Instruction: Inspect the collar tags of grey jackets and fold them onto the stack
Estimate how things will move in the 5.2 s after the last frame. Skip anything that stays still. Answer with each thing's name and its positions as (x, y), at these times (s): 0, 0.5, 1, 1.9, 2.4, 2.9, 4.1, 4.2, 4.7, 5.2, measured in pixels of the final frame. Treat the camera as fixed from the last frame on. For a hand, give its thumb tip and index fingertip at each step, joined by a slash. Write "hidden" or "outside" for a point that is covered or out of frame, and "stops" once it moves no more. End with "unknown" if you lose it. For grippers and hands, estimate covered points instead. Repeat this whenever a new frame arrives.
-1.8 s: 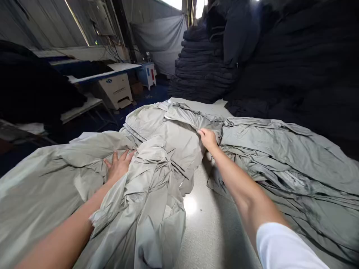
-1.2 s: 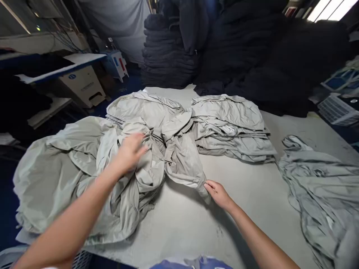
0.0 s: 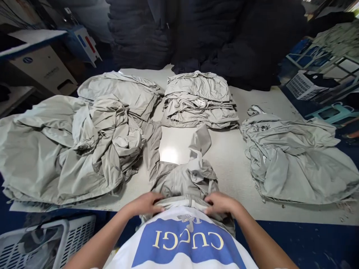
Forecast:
grey hooded jacket: (182, 183) (184, 182) (186, 167) (183, 176) (182, 182) (175, 151) (179, 173) (179, 172) (179, 175) (179, 175)
left hand: (164, 204)/(167, 199) (162, 176)/(164, 175) (147, 181)/(146, 176) (171, 174)/(175, 175) (164, 187)/(172, 178) (136, 134)/(140, 121) (160, 185)/(164, 174) (163, 180)/(167, 170) (173, 157)/(173, 148) (177, 152)/(177, 145)
right hand: (204, 207)/(208, 205) (197, 164)/(198, 155) (223, 164)/(228, 155) (196, 169)/(201, 154) (198, 184)/(196, 177) unknown

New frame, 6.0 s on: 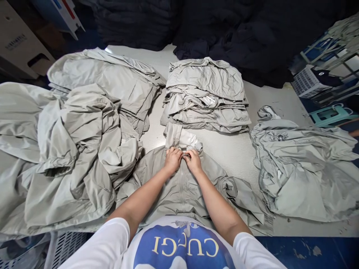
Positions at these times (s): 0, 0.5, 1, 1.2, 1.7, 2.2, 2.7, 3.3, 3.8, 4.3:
grey hooded jacket: (182, 188) (181, 187) (182, 188) (182, 188) (182, 189) (181, 188) (181, 186) (182, 183) (188, 177) (188, 182)
right hand: (184, 156)/(184, 155) (185, 151)/(182, 147) (186, 156)/(184, 155) (187, 153)/(186, 154) (185, 153)/(184, 155) (184, 153)/(186, 157) (186, 159)/(182, 153) (187, 173)/(187, 162) (231, 189)/(233, 180) (264, 190)/(250, 187)

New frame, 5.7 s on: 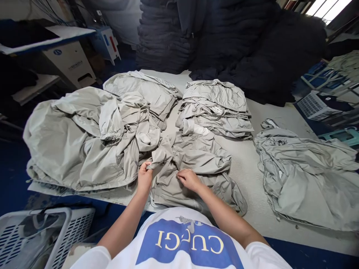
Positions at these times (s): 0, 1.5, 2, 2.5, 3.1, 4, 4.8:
grey hooded jacket: (191, 166) (191, 167) (207, 178) outside (284, 186) (289, 171) (306, 160)

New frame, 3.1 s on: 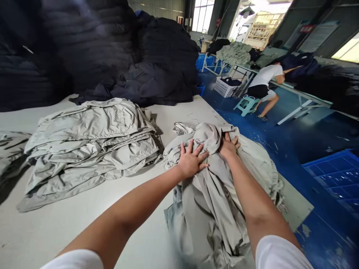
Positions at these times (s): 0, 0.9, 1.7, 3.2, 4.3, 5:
grey hooded jacket: (210, 183) (213, 160) (214, 145) stops
grey hooded jacket: (90, 129) (90, 129) (92, 129) outside outside outside
left hand: (209, 167)/(209, 153) (120, 193)/(127, 179) (57, 136)/(61, 131) outside outside outside
right hand: (216, 144)/(218, 136) (204, 135)/(206, 133) (109, 133)/(112, 126) outside outside outside/(56, 262)

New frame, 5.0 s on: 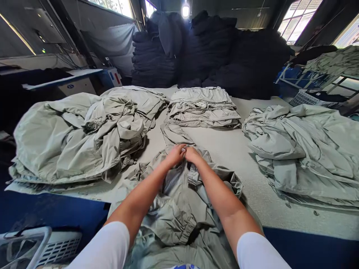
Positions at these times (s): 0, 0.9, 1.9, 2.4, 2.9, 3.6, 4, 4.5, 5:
grey hooded jacket: (181, 194) (184, 175) (183, 178) (183, 179) (183, 180) (183, 177) (183, 174) stops
left hand: (184, 153)/(186, 147) (183, 149)/(183, 145) (181, 150)/(181, 139) (179, 150)/(178, 138) (180, 150)/(179, 138) (180, 149)/(180, 138) (183, 144)/(183, 147) stops
right hand: (184, 155)/(184, 152) (184, 146)/(184, 143) (183, 148)/(184, 147) (182, 148)/(183, 146) (184, 146)/(184, 147) (187, 143)/(186, 145) stops

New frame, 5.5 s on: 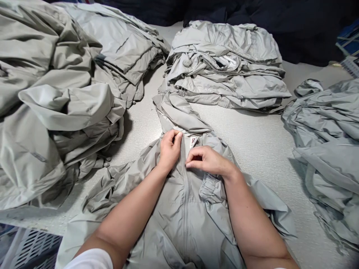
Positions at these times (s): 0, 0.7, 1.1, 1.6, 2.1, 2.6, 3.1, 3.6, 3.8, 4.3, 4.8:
left hand: (180, 133)/(181, 140) (182, 138)/(177, 145) (183, 144)/(186, 141) (187, 143)/(189, 142) (188, 144)/(189, 146) (176, 143)/(180, 136) (187, 138)/(189, 137) (180, 136)/(183, 135) (181, 134)/(184, 132) (185, 161)/(191, 143) (184, 169)/(191, 142)
right hand: (184, 166)/(187, 168) (191, 147)/(196, 154) (202, 143)/(198, 144) (196, 144)/(197, 147) (195, 145)/(197, 148) (197, 147)/(198, 149) (211, 149)/(204, 142) (212, 149)/(209, 150) (204, 136)/(202, 136) (195, 161)/(198, 161) (189, 181)/(192, 174)

